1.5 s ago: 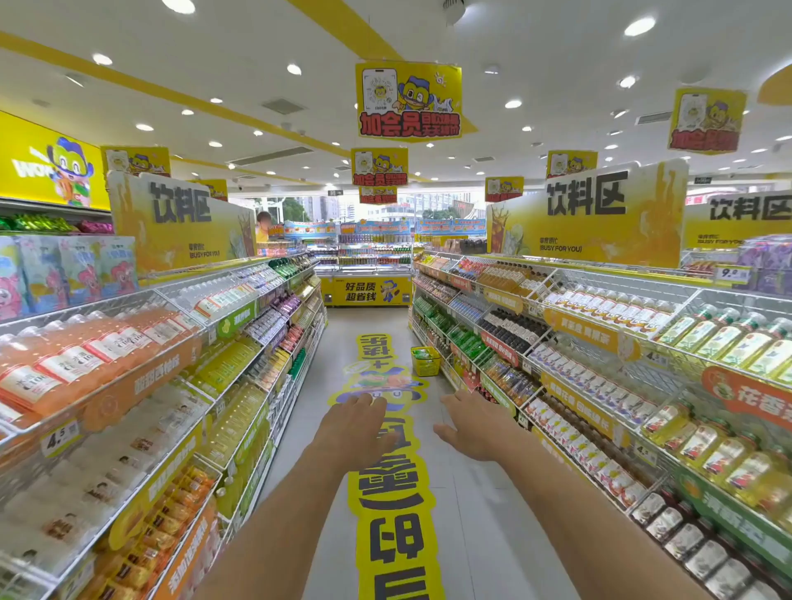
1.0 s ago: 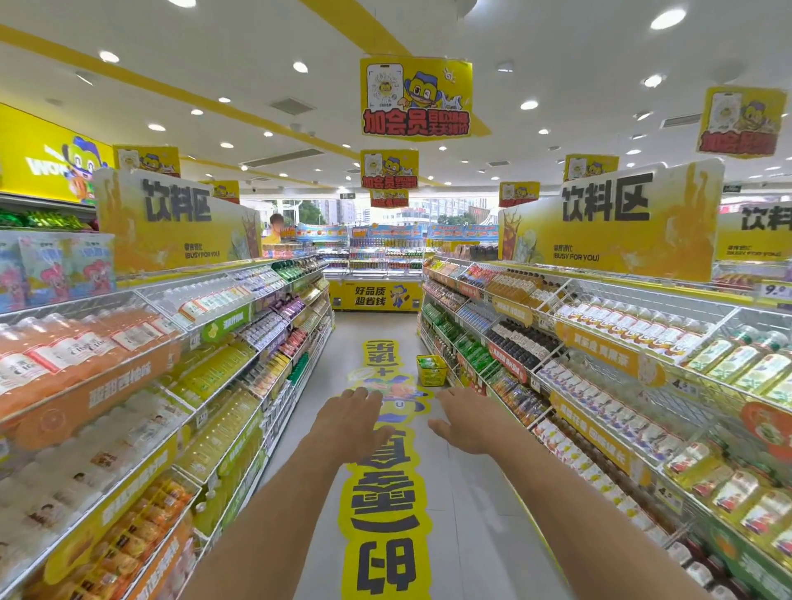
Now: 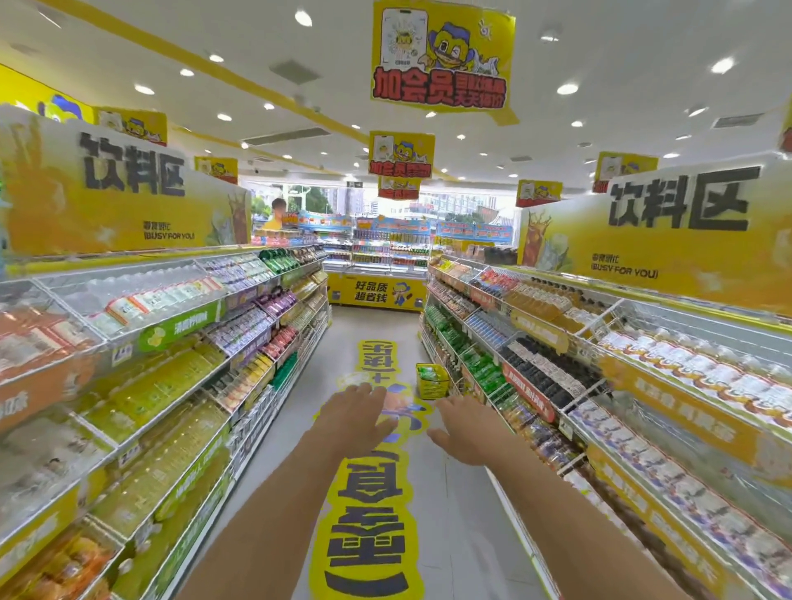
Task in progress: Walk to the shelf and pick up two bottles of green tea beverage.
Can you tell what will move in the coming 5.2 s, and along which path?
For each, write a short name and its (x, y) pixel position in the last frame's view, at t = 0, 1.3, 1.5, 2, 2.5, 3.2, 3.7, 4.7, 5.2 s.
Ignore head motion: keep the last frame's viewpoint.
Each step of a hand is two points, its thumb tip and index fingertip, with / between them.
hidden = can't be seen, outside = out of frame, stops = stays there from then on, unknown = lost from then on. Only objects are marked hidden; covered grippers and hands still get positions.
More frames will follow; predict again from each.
left hand: (394, 419)/(380, 396) (348, 307)/(341, 301) (345, 306)/(338, 301) (342, 290)/(339, 284) (343, 290)/(340, 285) (355, 285)/(352, 282) (365, 279)/(364, 277) (404, 281)/(404, 280) (430, 288)/(434, 288)
right hand: (429, 427)/(439, 404) (364, 307)/(370, 303) (359, 308)/(365, 303) (351, 291)/(357, 287) (352, 290)/(358, 288) (359, 287)/(364, 284) (370, 280)/(375, 279) (407, 283)/(411, 284) (433, 291)/(439, 291)

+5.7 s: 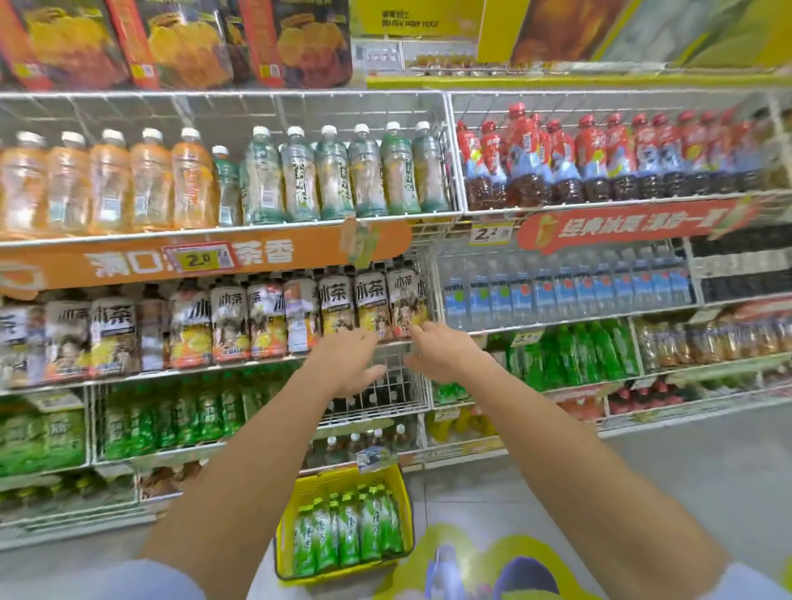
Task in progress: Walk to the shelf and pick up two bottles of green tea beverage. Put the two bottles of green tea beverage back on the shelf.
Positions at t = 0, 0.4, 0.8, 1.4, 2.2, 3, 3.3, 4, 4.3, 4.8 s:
green tea bottle with lime cap: (325, 536) (325, 536) (325, 536) (325, 536) (324, 536) (315, 512) (310, 492) (307, 433) (310, 420) (317, 402)
green tea bottle with lime cap: (349, 531) (349, 531) (349, 531) (349, 531) (346, 536) (337, 509) (333, 491) (330, 431) (332, 420) (337, 396)
left hand: (387, 365)/(374, 341) (312, 415)/(302, 396) (307, 458)/(298, 444) (323, 516)/(313, 517) (331, 515)/(319, 515) (321, 495)/(310, 483) (318, 480)/(311, 470) (314, 415)/(301, 400) (317, 404)/(301, 385) (325, 387)/(312, 372)
right hand: (406, 353)/(413, 330) (335, 418)/(349, 406) (323, 461)/(334, 446) (342, 510)/(351, 505) (334, 520)/(348, 505) (326, 503)/(339, 486) (324, 485)/(335, 470) (323, 421)/(329, 408) (325, 409)/(330, 395) (327, 389)/(335, 377)

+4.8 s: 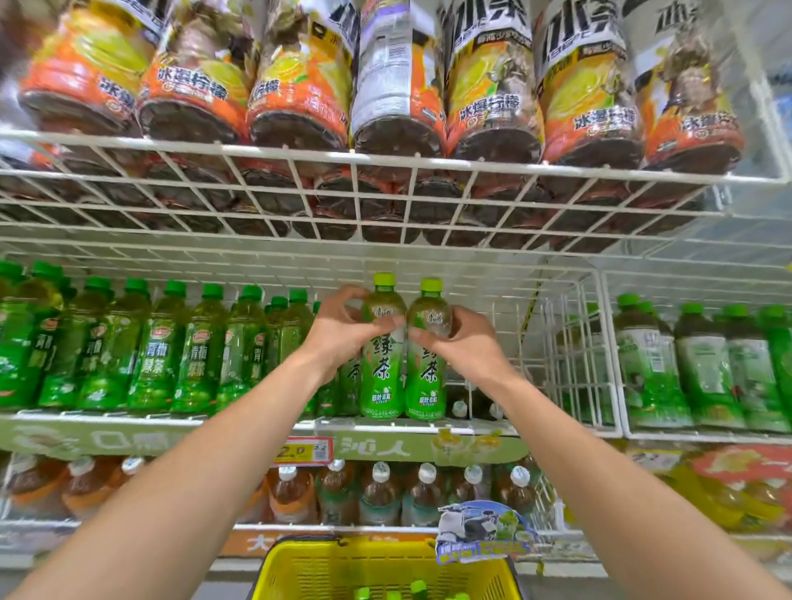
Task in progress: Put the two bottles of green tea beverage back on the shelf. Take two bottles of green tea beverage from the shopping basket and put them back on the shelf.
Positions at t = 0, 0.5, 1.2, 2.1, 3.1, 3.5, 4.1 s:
green tea bottle with lime cap: (427, 351) (418, 350) (411, 357) (411, 360) stops
left hand: (405, 322)/(376, 295) (401, 335)/(392, 322) (396, 334)/(375, 333) (391, 337)/(369, 332) (395, 354)/(378, 328) (408, 402)/(390, 343) (410, 581)/(395, 494)
right hand: (407, 332)/(422, 318) (403, 341)/(411, 329) (399, 335)/(411, 345) (395, 340)/(415, 349) (400, 344)/(414, 317) (431, 394)/(442, 346) (435, 582)/(439, 499)

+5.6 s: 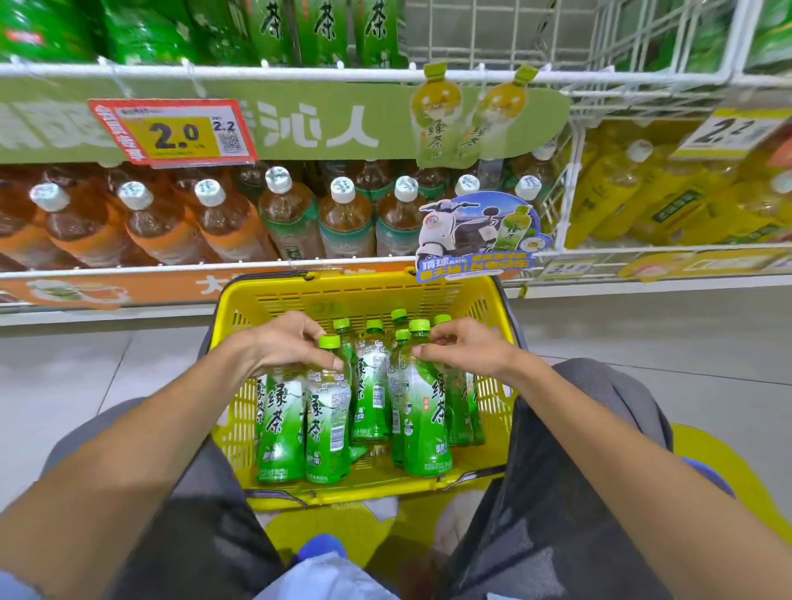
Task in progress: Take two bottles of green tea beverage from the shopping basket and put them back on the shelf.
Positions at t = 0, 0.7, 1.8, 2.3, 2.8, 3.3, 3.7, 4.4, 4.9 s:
green tea bottle with lime cap: (328, 412) (337, 423) (357, 390) outside outside outside outside (432, 5) (422, 10)
green tea bottle with lime cap: (426, 400) (425, 401) (417, 387) outside outside outside outside (488, 3) outside
left hand: (347, 371)/(322, 352) (374, 394)/(366, 370) (361, 361)/(345, 316) outside outside outside outside outside outside
right hand: (413, 350)/(437, 348) (406, 362)/(426, 332) (400, 372)/(408, 316) outside outside outside outside outside outside

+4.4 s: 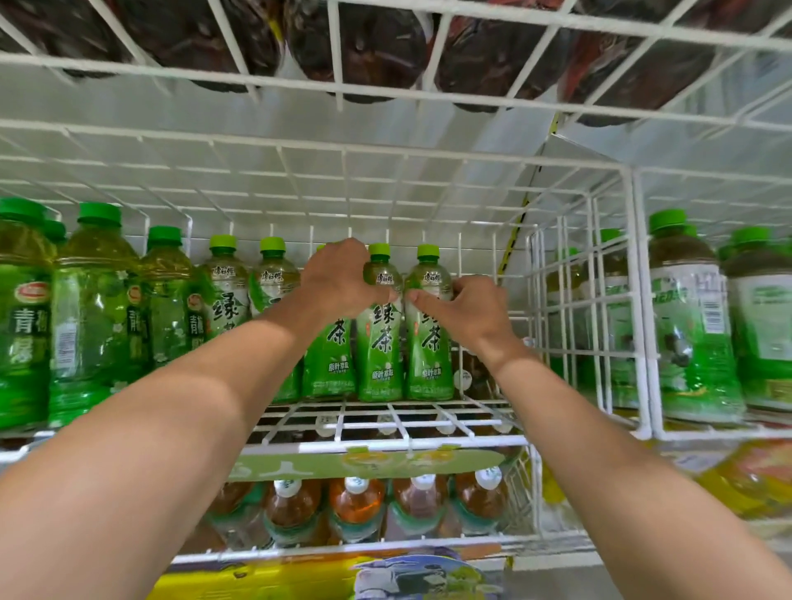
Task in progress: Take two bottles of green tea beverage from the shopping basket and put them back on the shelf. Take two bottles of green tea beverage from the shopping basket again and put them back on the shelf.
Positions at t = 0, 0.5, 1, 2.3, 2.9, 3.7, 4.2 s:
green tea bottle with lime cap: (380, 325) (374, 324) (375, 323) (337, 362) stops
left hand: (399, 295)/(369, 284) (398, 292)/(372, 282) (382, 294)/(374, 286) (291, 320)/(270, 282) outside/(179, 565) outside outside
right hand: (410, 292)/(436, 313) (404, 289)/(434, 308) (403, 294)/(424, 306) (348, 367)/(395, 309) outside/(401, 470) outside outside

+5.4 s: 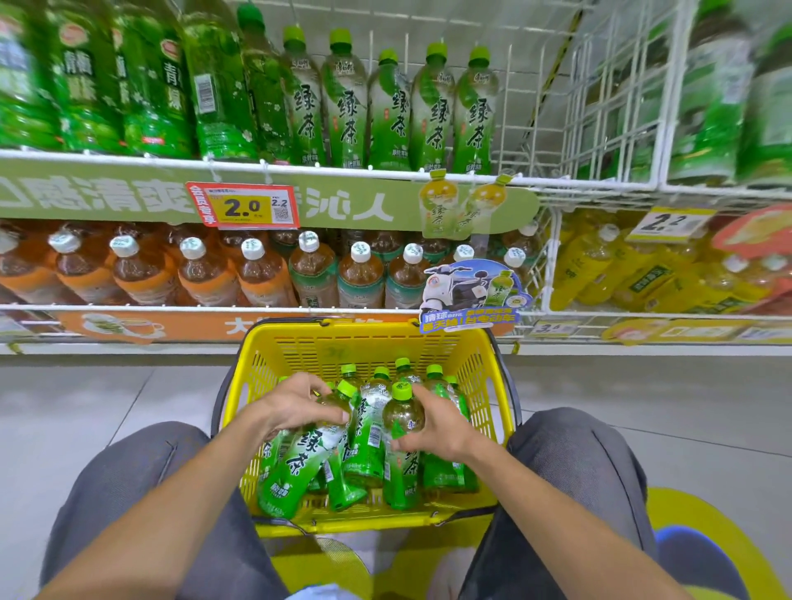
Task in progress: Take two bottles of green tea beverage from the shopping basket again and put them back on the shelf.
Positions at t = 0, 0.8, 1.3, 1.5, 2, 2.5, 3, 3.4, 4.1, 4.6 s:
green tea bottle with lime cap: (307, 450) (499, 120) (595, 22) (563, 62) (534, 84) (531, 101) (525, 111) (520, 121) stops
green tea bottle with lime cap: (402, 447) (568, 158) (627, 66) (591, 96) (559, 120) (558, 133) (554, 138) (552, 142) (550, 152) (550, 152)
left hand: (352, 417)/(333, 395) (504, 87)/(451, 65) outside (575, 41)/(550, 40) (546, 67)/(506, 67) (552, 84)/(518, 60) (551, 79)/(516, 65) (542, 84)/(513, 72) (559, 52)/(518, 72) (485, 34)/(434, 40)
right hand: (394, 448)/(416, 384) (543, 136)/(557, 69) (617, 38)/outside (577, 64)/(595, 44) (547, 90)/(557, 76) (552, 96)/(573, 81) (567, 95)/(576, 92) (575, 94)/(579, 92) (561, 56)/(566, 73) (528, 58)/(544, 22)

